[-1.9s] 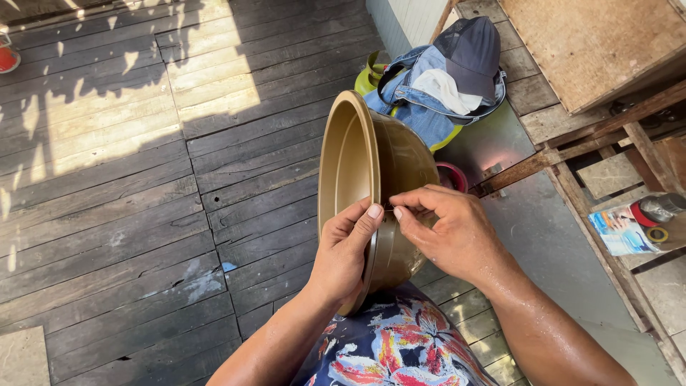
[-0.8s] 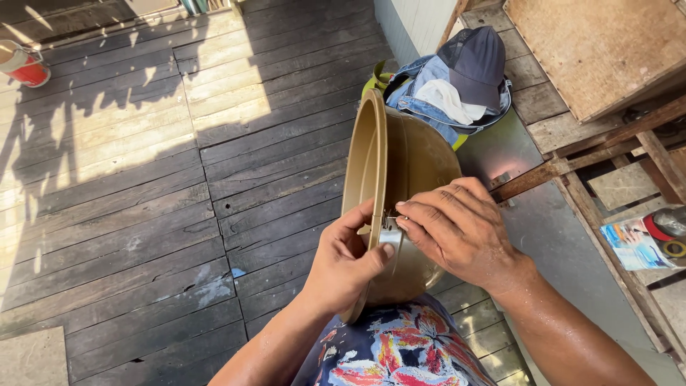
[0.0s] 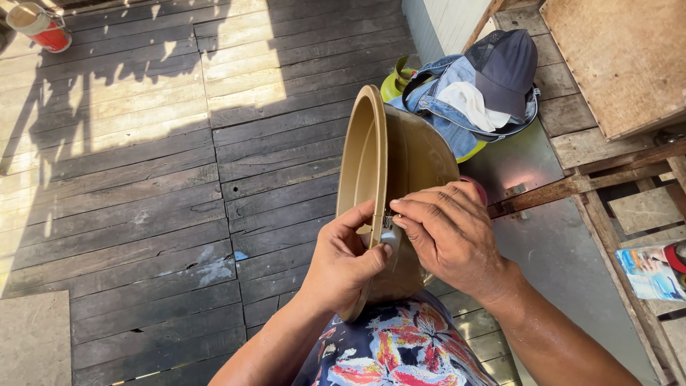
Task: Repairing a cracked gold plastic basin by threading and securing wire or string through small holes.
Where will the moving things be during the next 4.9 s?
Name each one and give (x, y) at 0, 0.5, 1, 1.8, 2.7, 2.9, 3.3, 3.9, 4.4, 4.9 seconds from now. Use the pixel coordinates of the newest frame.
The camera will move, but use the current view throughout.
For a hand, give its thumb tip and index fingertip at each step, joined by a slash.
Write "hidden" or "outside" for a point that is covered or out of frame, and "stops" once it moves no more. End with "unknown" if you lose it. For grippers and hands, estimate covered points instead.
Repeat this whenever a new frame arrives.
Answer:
gold plastic basin: (394, 196) (392, 195) (356, 186) (424, 172) (433, 176) (428, 181) (423, 184) stops
short piece of thin wire: (389, 218) (387, 190) (379, 141) (364, 53) (360, 61) (357, 69) (345, 72) hidden hidden (343, 81)
left hand: (389, 252)/(389, 202) (384, 228)/(377, 185) (374, 188)/(349, 149) (325, 93)/(303, 72) (340, 87)/(355, 66) (342, 89)/(353, 68) (333, 97)/(344, 71) (333, 100)/(347, 72) stops
right hand: (396, 217)/(399, 204) (399, 223)/(401, 197) (440, 199)/(444, 154) (474, 30)/outside (381, 85)/(388, 78) (357, 90)/(358, 83) (346, 77)/(347, 79) (350, 75)/(351, 79) (352, 76)/(354, 77) (345, 89)/(348, 78)

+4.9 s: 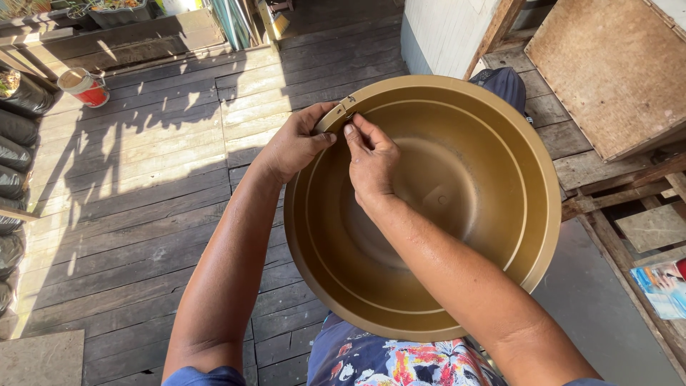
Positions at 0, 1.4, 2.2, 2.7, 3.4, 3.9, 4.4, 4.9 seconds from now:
gold plastic basin: (422, 208) (406, 218) (402, 220) (406, 209) (405, 209) (411, 205) (415, 203) (423, 204)
left hand: (336, 137)/(347, 112) (336, 137)/(344, 107) (337, 140)/(343, 113) (328, 137)/(339, 96) (323, 139)/(339, 100) (321, 140)/(333, 97) (316, 142)/(331, 92) (315, 144)/(331, 105)
right hand: (350, 125)/(353, 117) (350, 126)/(349, 127) (349, 130)/(349, 130) (341, 138)/(348, 117) (337, 144)/(342, 118) (333, 145)/(341, 114) (326, 156)/(336, 117) (332, 151)/(341, 117)

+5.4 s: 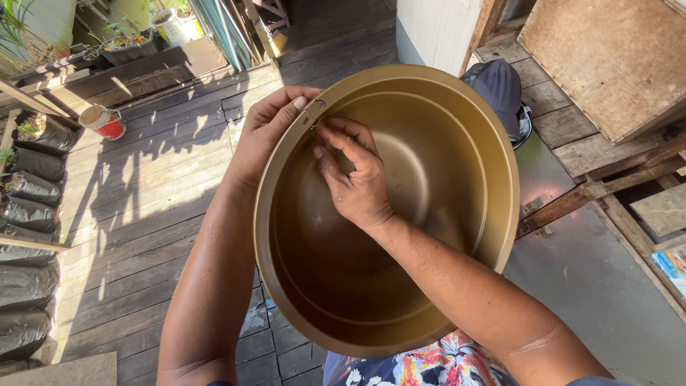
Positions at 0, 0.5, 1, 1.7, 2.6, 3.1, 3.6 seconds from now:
gold plastic basin: (387, 210) (403, 203) (403, 203) (399, 206) (395, 212) stops
short piece of thin wire: (315, 125) (317, 122) (317, 118) (317, 124) (328, 123) (335, 124) (339, 121)
left hand: (298, 99)/(321, 98) (298, 96)/(311, 104) (305, 94)/(314, 101) (310, 110)/(319, 111) (309, 120)/(308, 112) (317, 115)/(321, 109) (324, 121)/(330, 104)
right hand: (321, 150)/(322, 123) (322, 149)/(320, 124) (323, 149)/(320, 122) (325, 152)/(318, 127) (335, 132)/(330, 126) (338, 130)/(337, 130) (341, 131)/(341, 129)

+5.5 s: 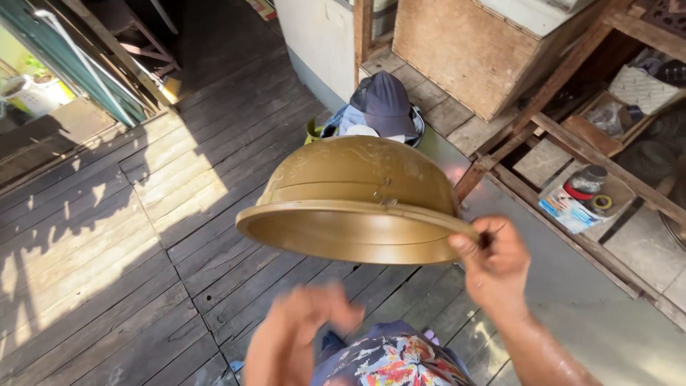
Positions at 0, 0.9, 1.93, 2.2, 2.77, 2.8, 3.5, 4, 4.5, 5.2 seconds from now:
gold plastic basin: (359, 200) (439, 246) (451, 257) (444, 244) (478, 235) (481, 235) (473, 234) (468, 229) (473, 201) (466, 191)
small blue and yellow wire spool: (601, 203) (601, 203) (601, 203) (601, 203) (601, 203) (601, 203) (601, 203) hidden hidden (647, 261)
blue and white printed container holding a jar: (582, 199) (582, 199) (582, 199) (582, 199) (582, 199) (582, 199) (582, 199) (558, 198) (555, 198) (568, 195)
short piece of thin wire: (384, 200) (456, 265) hidden hidden hidden hidden (469, 252) (467, 250) (473, 226) (466, 206)
left hand: outside/(308, 324) (456, 274)/(461, 267) (455, 266)/(453, 260) (443, 257)/(442, 252) (472, 242)/(468, 240) (475, 243)/(470, 241) (463, 241)/(461, 239) (464, 238)/(457, 236) (471, 219)/(455, 207) (466, 191)/(462, 196)
right hand: (456, 235)/(472, 227) (487, 290)/(492, 257) (600, 163)/(601, 160) (528, 269)/(522, 264) outside outside (620, 198)/(622, 191) (571, 210)/(580, 203) (585, 199)/(591, 203) (663, 256)/(664, 243)

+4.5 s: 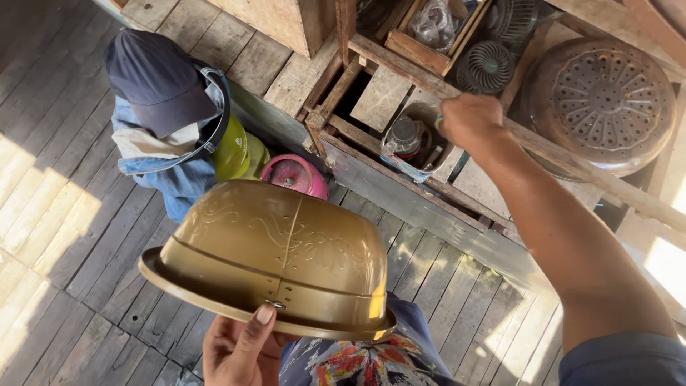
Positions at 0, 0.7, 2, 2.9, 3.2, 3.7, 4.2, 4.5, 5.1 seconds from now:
gold plastic basin: (273, 261) (264, 218) (436, 155) (434, 121) stops
small blue and yellow wire spool: hidden (502, 211) hidden (453, 190) (411, 193) (391, 171) (403, 215) (410, 216) (400, 187)
blue and white printed container holding a jar: (418, 140) (421, 147) (543, 199) (575, 167) stops
short piece of thin wire: (274, 303) (275, 260) hidden hidden hidden hidden hidden hidden hidden
left hand: (260, 310)/(256, 274) (261, 250)/(279, 231) (388, 129)/(393, 134) (443, 218)/(446, 170) (411, 202)/(415, 184) (379, 171)/(388, 162) (390, 205)/(417, 188) (392, 212)/(420, 199) (391, 189)/(394, 166)
right hand: (452, 126)/(459, 128) (514, 207)/(516, 190) (555, 221)/(537, 242) (479, 198)/(472, 175) (444, 201)/(434, 172) (475, 216)/(455, 199) (525, 193)/(512, 172) (542, 185)/(532, 165) (436, 219)/(438, 198)

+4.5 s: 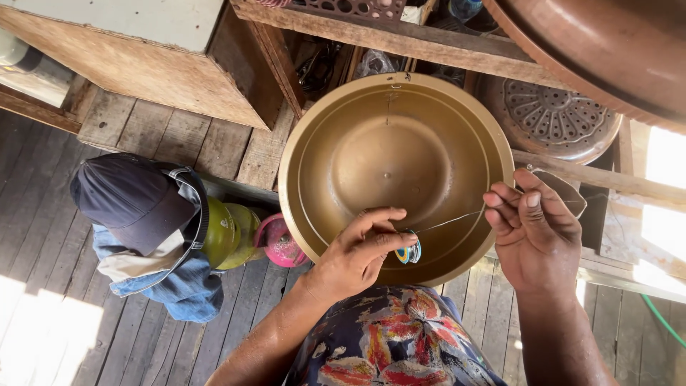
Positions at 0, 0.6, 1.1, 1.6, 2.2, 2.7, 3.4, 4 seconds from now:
small blue and yellow wire spool: (407, 250) (392, 220) (393, 213) (399, 218) (391, 206) (392, 206) (390, 219) (402, 218)
left hand: (388, 249)/(412, 235) (382, 227)/(381, 202) (368, 210)/(385, 206) (377, 215)/(390, 211) (373, 210)/(383, 208) (384, 222)/(379, 201) (385, 236)/(380, 207) (407, 244)/(392, 204)
right hand: (536, 197)/(522, 177) (436, 245)/(434, 222) (420, 233)/(417, 210) (411, 241)/(414, 223) (412, 246)/(420, 241) (413, 229)/(411, 224) (468, 226)/(454, 205) (421, 225)/(417, 219)

